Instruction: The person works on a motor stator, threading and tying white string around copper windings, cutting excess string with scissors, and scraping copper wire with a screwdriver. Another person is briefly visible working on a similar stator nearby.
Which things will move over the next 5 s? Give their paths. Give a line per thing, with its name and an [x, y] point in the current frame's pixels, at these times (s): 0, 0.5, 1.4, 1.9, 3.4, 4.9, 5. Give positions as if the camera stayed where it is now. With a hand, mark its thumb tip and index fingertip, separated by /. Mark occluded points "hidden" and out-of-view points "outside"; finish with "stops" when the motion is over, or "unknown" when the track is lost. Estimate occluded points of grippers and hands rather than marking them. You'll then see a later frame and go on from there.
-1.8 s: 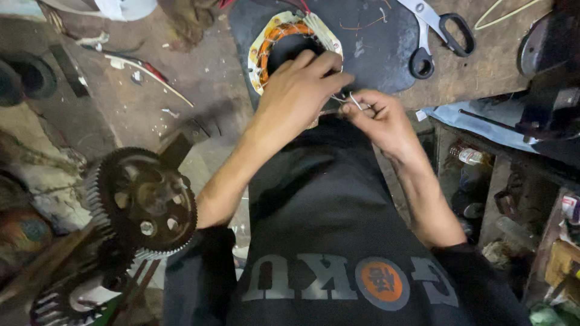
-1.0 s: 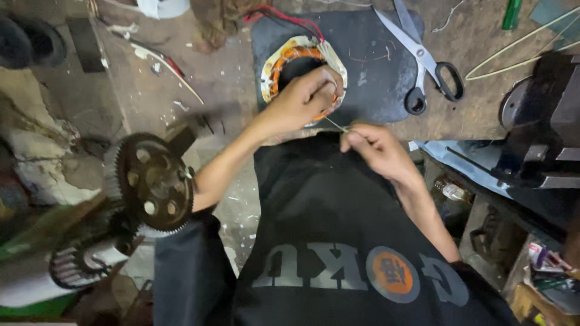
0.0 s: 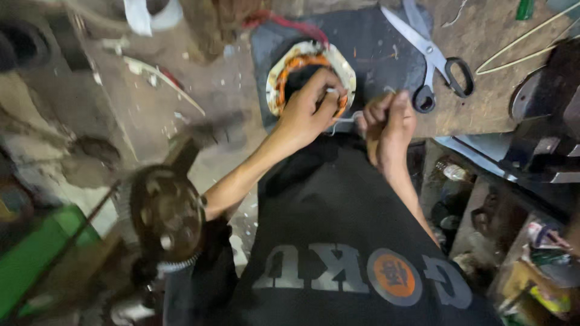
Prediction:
motor stator with copper windings: [311, 85] [303, 62] stops
white tying string: [347, 120] [350, 156] [406, 162] [410, 143] [347, 95] [333, 110] [329, 108]
left hand: [334, 95]/[339, 93] [348, 106]/[352, 99] [356, 100]/[361, 95] [341, 87]/[344, 83] [344, 89]/[356, 85] [363, 149]/[363, 148] [365, 149]/[365, 146]
right hand: [409, 95]/[388, 113] [360, 186]/[370, 180] [463, 211]/[462, 206] [467, 185]/[473, 184] [341, 106]/[349, 103] [412, 81]/[398, 64] [345, 100]/[346, 96]

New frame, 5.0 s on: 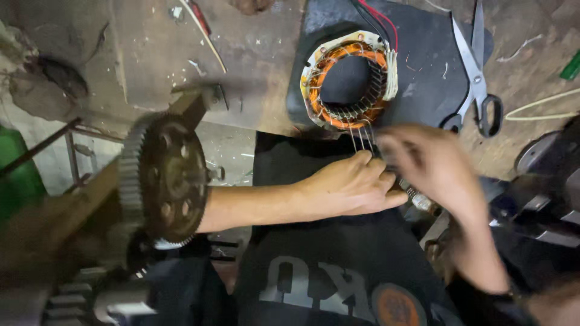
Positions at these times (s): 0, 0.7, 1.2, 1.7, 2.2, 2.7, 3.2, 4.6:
motor stator with copper windings: [349, 81] [349, 81] [341, 74] [343, 68] [346, 71] [354, 73] [365, 72] [362, 71]
white tying string: [361, 139] [359, 148] [360, 140] [361, 140] [358, 143] [361, 147] [366, 144] [374, 124]
left hand: [383, 192]/[384, 190] [362, 195]/[363, 186] [339, 131]/[346, 114] [339, 134]/[351, 119] [359, 120]/[365, 100] [353, 137]/[369, 123] [352, 138]/[388, 117] [352, 131]/[391, 108]
right hand: [384, 140]/[383, 134] [354, 140]/[344, 143] [364, 160]/[357, 157] [361, 164]/[356, 156] [360, 170]/[357, 158] [361, 173]/[359, 160] [363, 171]/[363, 157] [367, 131]/[379, 128]

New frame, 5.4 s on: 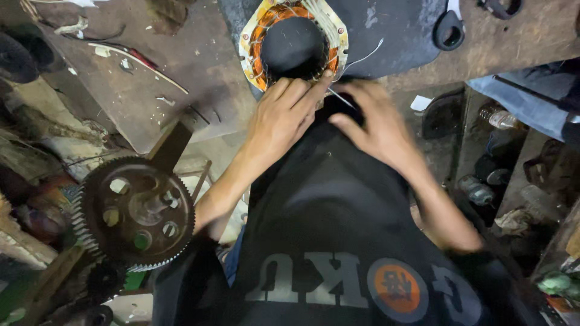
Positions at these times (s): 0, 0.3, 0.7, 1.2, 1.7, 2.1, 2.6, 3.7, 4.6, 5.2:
motor stator with copper windings: [294, 45] [290, 40] [285, 39] [295, 35] [295, 45] [291, 45] [290, 53] [286, 52] [288, 38] [290, 23]
white tying string: [337, 93] [344, 102] [329, 88] [335, 99] [338, 94] [343, 94] [340, 82] [342, 90] [347, 69] [338, 68]
left hand: [314, 110]/[329, 73] [317, 109]/[325, 73] [315, 91]/[320, 66] [315, 99]/[328, 70] [313, 105]/[330, 72] [327, 97]/[330, 71] [322, 104]/[330, 77] [327, 88]/[337, 72] [319, 36]/[322, 34] [316, 73]/[320, 60]
right hand: [341, 120]/[346, 94] [359, 115]/[350, 128] [406, 76]/[384, 110] [359, 75]/[348, 78] [350, 73]/[350, 78] [360, 80]/[360, 82] [340, 73]/[343, 47] [368, 70]/[357, 72] [439, 23]/[409, 43] [342, 83]/[349, 74]

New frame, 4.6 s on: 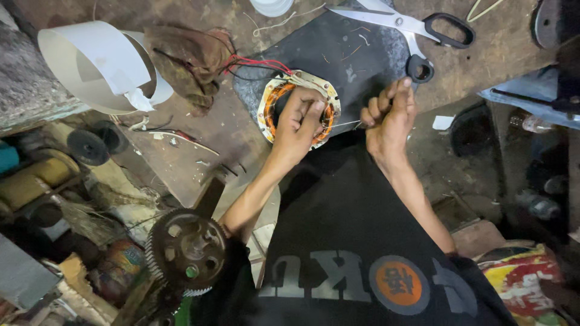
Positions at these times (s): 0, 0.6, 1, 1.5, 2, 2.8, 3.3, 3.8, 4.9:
white tying string: [346, 123] [337, 124] [339, 121] [345, 123] [340, 128] [342, 126] [340, 128] [340, 125] [332, 125]
left hand: [320, 105]/[323, 103] [322, 130]/[323, 121] [330, 128]/[332, 122] [335, 133]/[330, 129] [335, 131]/[328, 122] [324, 153]/[323, 128] [317, 143]/[319, 131] [330, 132]/[330, 122] [316, 128]/[314, 121]
right hand: [409, 82]/[391, 98] [342, 134]/[345, 127] [343, 133]/[344, 125] [345, 134]/[343, 123] [341, 137]/[342, 128] [342, 128]/[342, 123] stops

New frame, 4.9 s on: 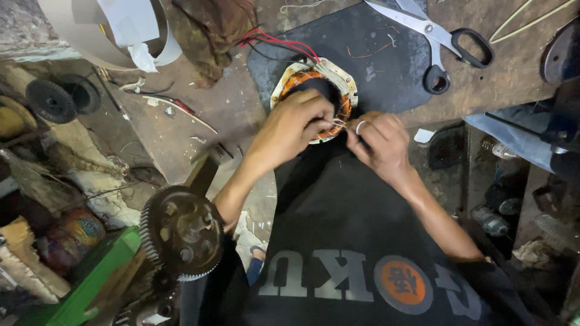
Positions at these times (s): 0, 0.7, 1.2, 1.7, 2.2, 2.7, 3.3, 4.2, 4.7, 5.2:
motor stator with copper windings: [314, 101] [317, 96] [323, 98] [321, 99] [330, 88] [336, 73] [334, 39] [340, 34] [344, 30] [349, 28]
white tying string: [344, 124] [354, 121] [360, 124] [358, 121] [373, 100] [382, 84] [394, 37] [402, 41] [400, 39] [402, 50]
left hand: [328, 125]/[327, 117] [310, 138]/[319, 106] [345, 106]/[352, 110] [348, 102]/[356, 108] [346, 89]/[354, 88] [356, 76]/[366, 77] [390, 23]/[403, 3] [382, 28]/[381, 21] [387, 22]/[387, 12] [395, 39]/[400, 17]
right hand: [350, 130]/[356, 125] [390, 116]/[383, 109] [373, 132]/[368, 124] [367, 128]/[364, 121] [383, 106]/[371, 107] [374, 88]/[372, 67] [376, 50]/[382, 47] [391, 56]/[391, 54] [394, 50]/[393, 50] [402, 49]/[401, 51]

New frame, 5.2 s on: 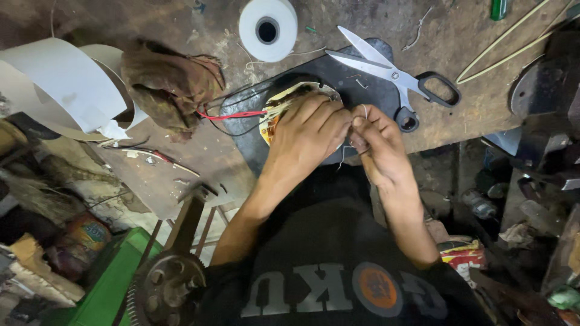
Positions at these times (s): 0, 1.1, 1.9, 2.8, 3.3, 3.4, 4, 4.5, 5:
motor stator with copper windings: [302, 121] [307, 134] [292, 97] [322, 151] [323, 131] [322, 131] [329, 128] [327, 120] [311, 119]
white tying string: [353, 129] [350, 128] [336, 118] [381, 162] [371, 149] [369, 147] [357, 133] [349, 122] [340, 124]
black-handled scissors: [400, 78] [400, 78] [400, 78] [400, 78] [413, 68] [410, 68] [390, 162] [378, 161] [353, 138]
left hand: [344, 127]/[345, 113] [316, 154]/[313, 136] [362, 87]/[350, 82] [366, 160]/[356, 159] [367, 117]/[350, 115] [361, 105]/[338, 106] [345, 137]/[346, 126] [344, 127]/[347, 117] [341, 128]/[339, 120]
right hand: [356, 119]/[356, 120] [356, 132]/[350, 117] [324, 136]/[331, 118] [457, 144]/[448, 132] [419, 125]/[443, 88] [417, 125]/[436, 95] [416, 211]/[383, 195] [413, 202]/[381, 192] [391, 175]/[360, 170]

